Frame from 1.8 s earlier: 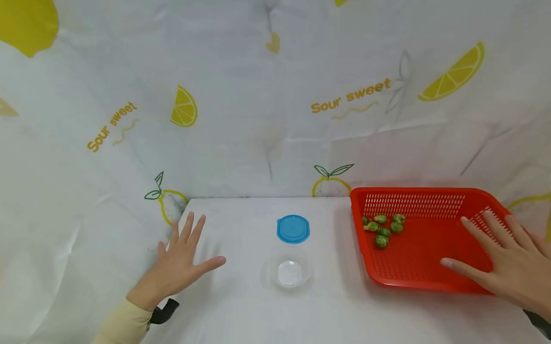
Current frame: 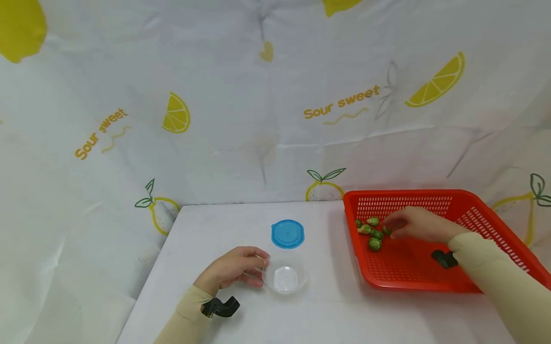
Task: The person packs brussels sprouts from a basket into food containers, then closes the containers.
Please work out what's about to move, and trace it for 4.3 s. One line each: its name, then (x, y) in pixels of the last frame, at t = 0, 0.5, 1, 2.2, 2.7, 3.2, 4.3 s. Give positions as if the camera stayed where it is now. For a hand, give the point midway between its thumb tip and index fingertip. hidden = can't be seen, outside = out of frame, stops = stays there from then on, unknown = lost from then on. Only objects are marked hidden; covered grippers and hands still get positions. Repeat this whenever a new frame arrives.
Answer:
green brussels sprout: (387, 231) (387, 231) (388, 229) (388, 228) (372, 226) (325, 231) (278, 266)
right hand: (394, 234) (398, 230) (398, 230) (395, 229) (378, 227) (331, 233) (283, 271)

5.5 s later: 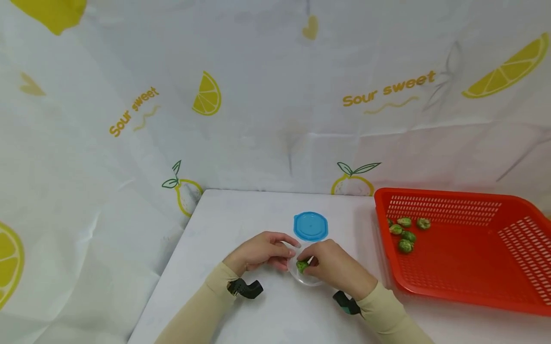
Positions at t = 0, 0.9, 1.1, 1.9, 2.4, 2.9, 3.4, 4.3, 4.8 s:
dark green brussels sprout: (409, 237) (409, 237) (409, 237) (409, 237) (409, 237) (409, 236) (415, 231) (353, 220) (314, 248)
right hand: (308, 271) (327, 261) (350, 249) (421, 229) (418, 236) (415, 237) (423, 233) (359, 222) (321, 248)

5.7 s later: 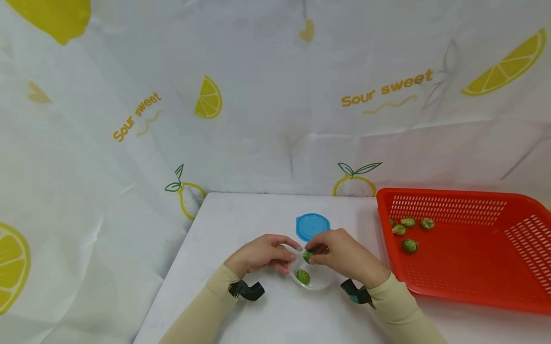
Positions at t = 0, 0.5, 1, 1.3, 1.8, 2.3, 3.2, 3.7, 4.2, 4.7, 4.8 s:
round green brussels sprout: (410, 246) (410, 246) (410, 246) (410, 246) (410, 246) (410, 246) (411, 247) (411, 246) (414, 242) (419, 237) (418, 234)
right hand: (314, 258) (312, 261) (316, 253) (336, 249) (404, 240) (429, 241) (419, 245) (417, 245) (420, 243) (426, 238) (426, 235)

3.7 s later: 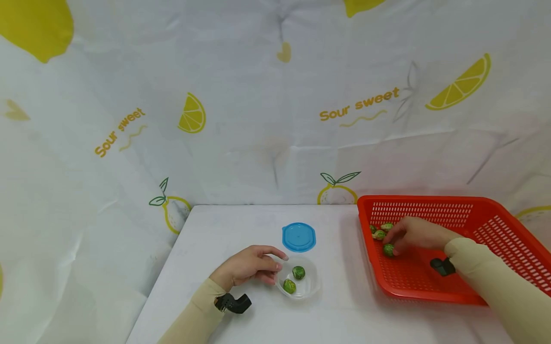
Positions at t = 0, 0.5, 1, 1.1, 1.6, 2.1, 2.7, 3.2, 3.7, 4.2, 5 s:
round green brussels sprout: (389, 249) (392, 245) (396, 240) (394, 237) (358, 230) (318, 247) (302, 268) (300, 277) (300, 278) (300, 287) (306, 283)
right hand: (396, 248) (398, 246) (403, 241) (402, 238) (367, 232) (324, 248) (309, 270) (305, 280) (306, 281) (306, 284) (317, 269)

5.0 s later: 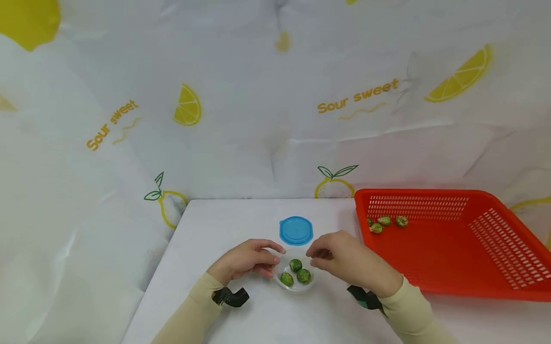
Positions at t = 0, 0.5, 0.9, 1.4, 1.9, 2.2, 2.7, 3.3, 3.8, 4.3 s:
small green brussels sprout: (370, 223) (370, 223) (370, 223) (370, 221) (369, 221) (369, 221) (370, 220) (378, 216) (390, 222) (339, 230)
right hand: (316, 263) (373, 223) (377, 219) (374, 223) (374, 226) (375, 226) (374, 227) (385, 219) (398, 225) (346, 233)

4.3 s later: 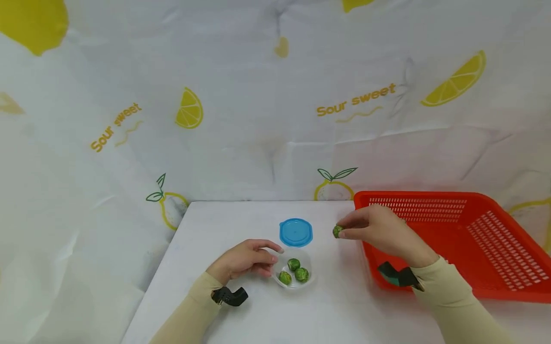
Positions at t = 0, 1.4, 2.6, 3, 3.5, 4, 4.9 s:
small green brussels sprout: (337, 231) (297, 269) (295, 279) stops
right hand: (345, 234) (303, 272) (301, 277) (318, 262) (386, 223) (418, 217) (409, 220)

